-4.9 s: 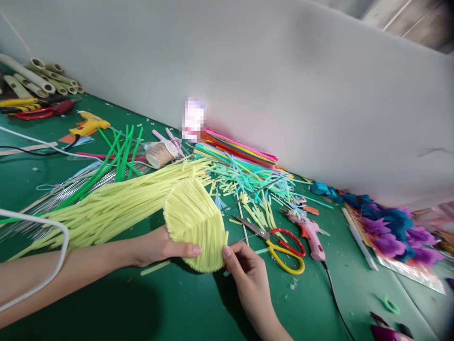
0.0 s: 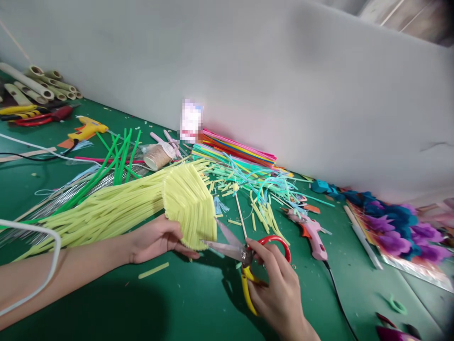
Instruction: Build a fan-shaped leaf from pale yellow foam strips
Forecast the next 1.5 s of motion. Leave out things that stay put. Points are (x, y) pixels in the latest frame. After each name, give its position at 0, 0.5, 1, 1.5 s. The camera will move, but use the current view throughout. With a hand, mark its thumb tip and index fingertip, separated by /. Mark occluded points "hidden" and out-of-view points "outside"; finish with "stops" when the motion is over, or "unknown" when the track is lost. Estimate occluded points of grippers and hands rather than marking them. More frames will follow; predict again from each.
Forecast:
scissors with red and yellow handles: (248, 259) (253, 254) (242, 257) (235, 259)
left hand: (184, 239)/(198, 226) (191, 238)/(198, 224) (198, 238)/(203, 236) (199, 239)/(200, 234)
right hand: (252, 268)/(249, 242) (239, 258)/(252, 239) (231, 264)/(240, 244) (228, 267)/(233, 247)

